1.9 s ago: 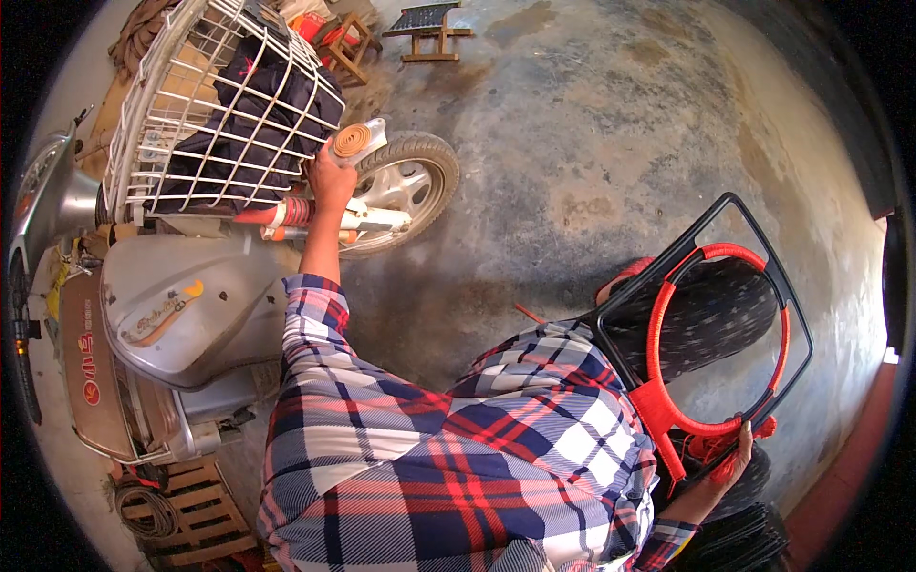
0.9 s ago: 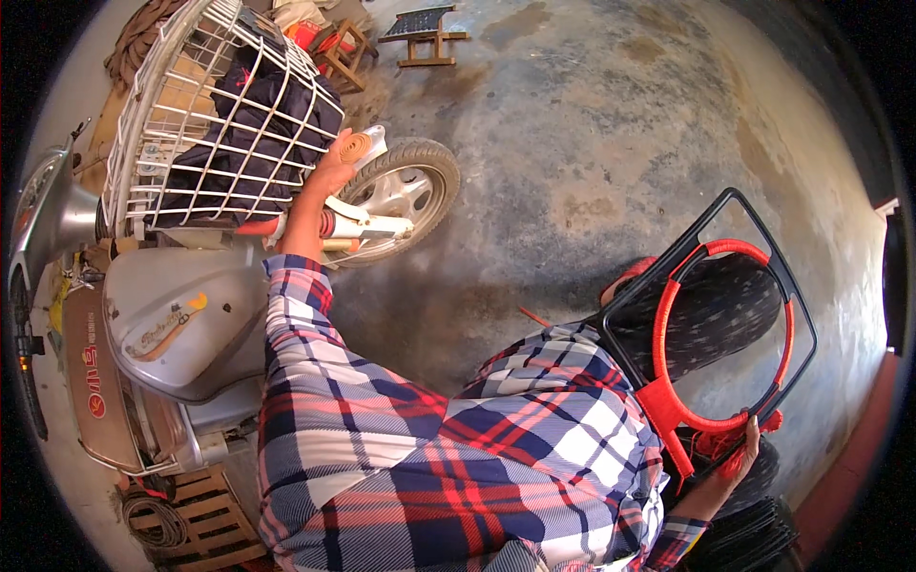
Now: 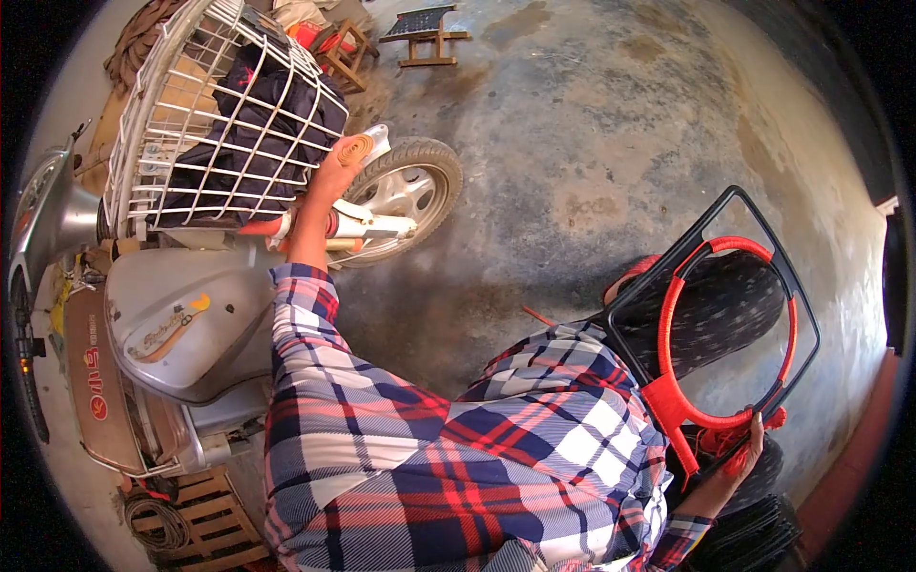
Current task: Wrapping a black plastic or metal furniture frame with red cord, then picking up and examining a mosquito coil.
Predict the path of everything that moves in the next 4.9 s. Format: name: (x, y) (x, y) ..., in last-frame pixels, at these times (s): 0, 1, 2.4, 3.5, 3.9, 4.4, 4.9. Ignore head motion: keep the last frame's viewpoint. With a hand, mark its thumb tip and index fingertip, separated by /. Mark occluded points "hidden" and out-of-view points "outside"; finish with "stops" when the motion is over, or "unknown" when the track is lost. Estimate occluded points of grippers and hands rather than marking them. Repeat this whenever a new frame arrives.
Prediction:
tan spiral mosquito coil: (355, 149) (371, 131) (753, 243) (763, 318) stops
bundle of red cord: (734, 433) (735, 432) (685, 425) (670, 437) stops
left hand: (364, 166)/(360, 141) (362, 140)/(364, 129) (748, 240)/(755, 239) (759, 317)/(768, 313) (759, 318)/(767, 314) stops
right hand: (759, 416)/(753, 407) (756, 415)/(752, 408) (675, 442)/(701, 420) (773, 353)/(774, 344) (779, 356)/(778, 348) stops

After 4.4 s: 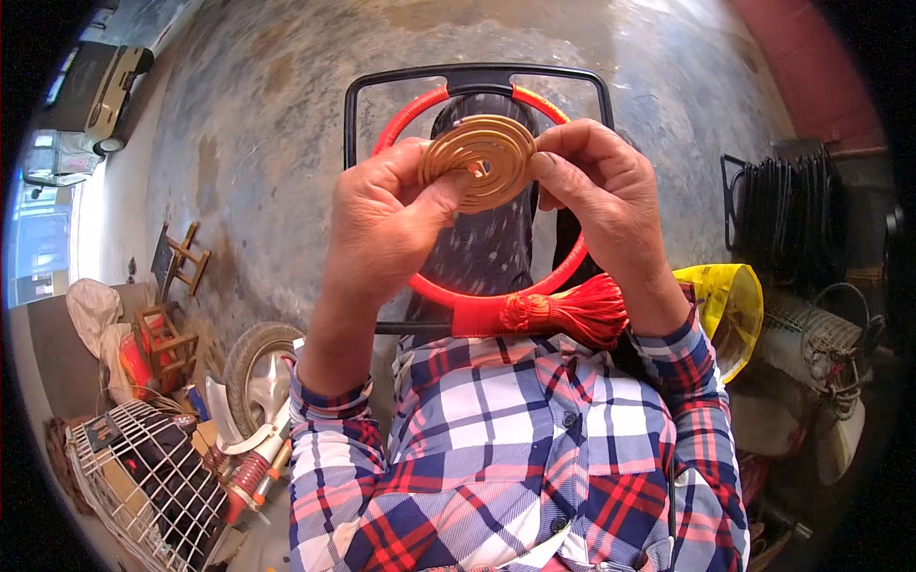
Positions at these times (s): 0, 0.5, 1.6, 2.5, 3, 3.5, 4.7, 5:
tan spiral mosquito coil: (478, 163) (478, 164) (464, 159) (468, 171) (471, 191) (407, 184) (357, 212) (352, 221)
left hand: (466, 179)/(472, 156) (470, 180)/(477, 163) (441, 169)/(456, 167) (437, 176)/(443, 146) (432, 187)/(451, 165) (391, 191)/(337, 126) (328, 207)/(332, 171) (327, 217)/(334, 173)
right hand: (538, 160)/(533, 153) (537, 152)/(530, 150) (524, 147)/(513, 146) (526, 165)/(525, 136) (534, 151)/(513, 140) (459, 148)/(450, 137) (388, 183)/(386, 170) (382, 188)/(373, 177)

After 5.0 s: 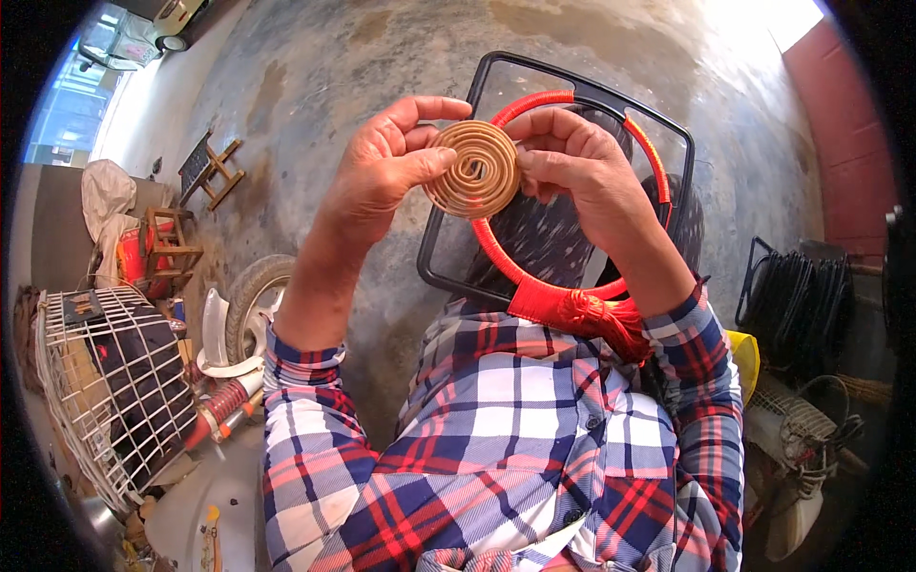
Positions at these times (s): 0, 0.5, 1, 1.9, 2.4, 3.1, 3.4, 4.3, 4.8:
tan spiral mosquito coil: (471, 169) (470, 172) (462, 171) (465, 177) (471, 170) (475, 168) (474, 170) (484, 161) (492, 161)
left hand: (452, 154)/(464, 112) (448, 149)/(461, 133) (441, 130)/(449, 136) (445, 136)/(454, 139) (444, 132)/(456, 135) (452, 124)/(469, 132) (452, 131)/(470, 135) (471, 121)/(488, 129) (473, 117)/(492, 126)
right hand: (522, 153)/(508, 136) (521, 156)/(504, 146) (506, 150)/(496, 147) (509, 158)/(496, 141) (538, 143)/(530, 135) (504, 165)/(511, 140) (502, 164)/(508, 139) (512, 156)/(518, 138) (519, 153)/(527, 138)

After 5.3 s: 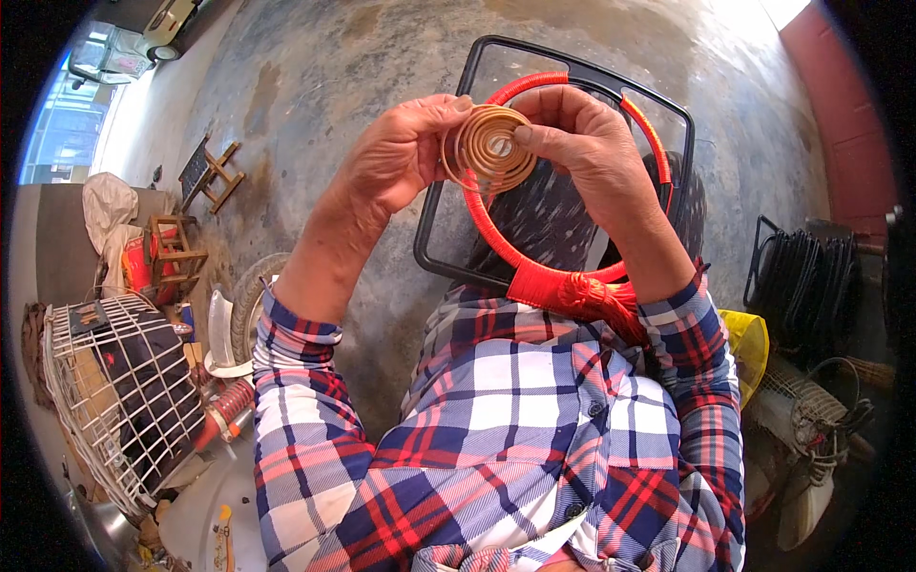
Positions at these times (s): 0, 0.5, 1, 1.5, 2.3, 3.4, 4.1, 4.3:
tan spiral mosquito coil: (491, 147) (497, 146) (505, 145) (511, 145) (508, 140) (502, 135) stops
left hand: (453, 103)/(481, 109) (463, 97)/(485, 102) (467, 99)/(484, 93) (467, 93)/(489, 93) (463, 96)/(482, 95) (464, 105)/(476, 89) stops
right hand: (519, 131)/(514, 114) (532, 129)/(521, 117) (534, 126)/(524, 111) (538, 118)/(535, 111) (538, 117)/(535, 114) (549, 116)/(541, 109) (546, 127)/(540, 103) (543, 132)/(539, 102)

